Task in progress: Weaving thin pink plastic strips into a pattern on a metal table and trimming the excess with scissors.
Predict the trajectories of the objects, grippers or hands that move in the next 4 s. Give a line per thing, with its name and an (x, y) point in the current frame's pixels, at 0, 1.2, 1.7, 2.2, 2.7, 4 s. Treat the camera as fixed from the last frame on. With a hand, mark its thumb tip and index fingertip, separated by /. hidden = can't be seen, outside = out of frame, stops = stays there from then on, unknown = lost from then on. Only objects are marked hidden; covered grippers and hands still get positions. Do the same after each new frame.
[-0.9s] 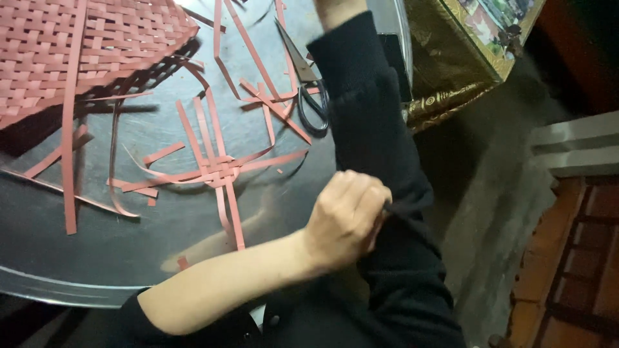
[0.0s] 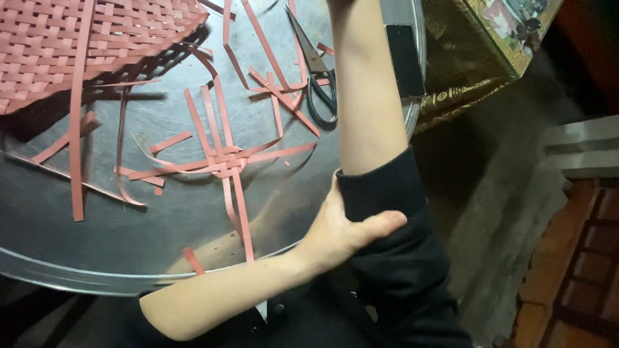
small woven cross of pink strips: (227, 162) (217, 156) (217, 157) (221, 157) (228, 159) (236, 160)
left hand: (396, 222)/(363, 171) (207, 141)/(203, 131) (216, 139)/(211, 129) (212, 150)/(208, 140) (219, 157)/(226, 154) (212, 177)/(218, 175)
right hand: (233, 73)/(233, 72) (225, 170)/(220, 148) (229, 169)/(225, 152) (226, 170)/(223, 152) (231, 169)/(232, 153) (242, 156)/(238, 140)

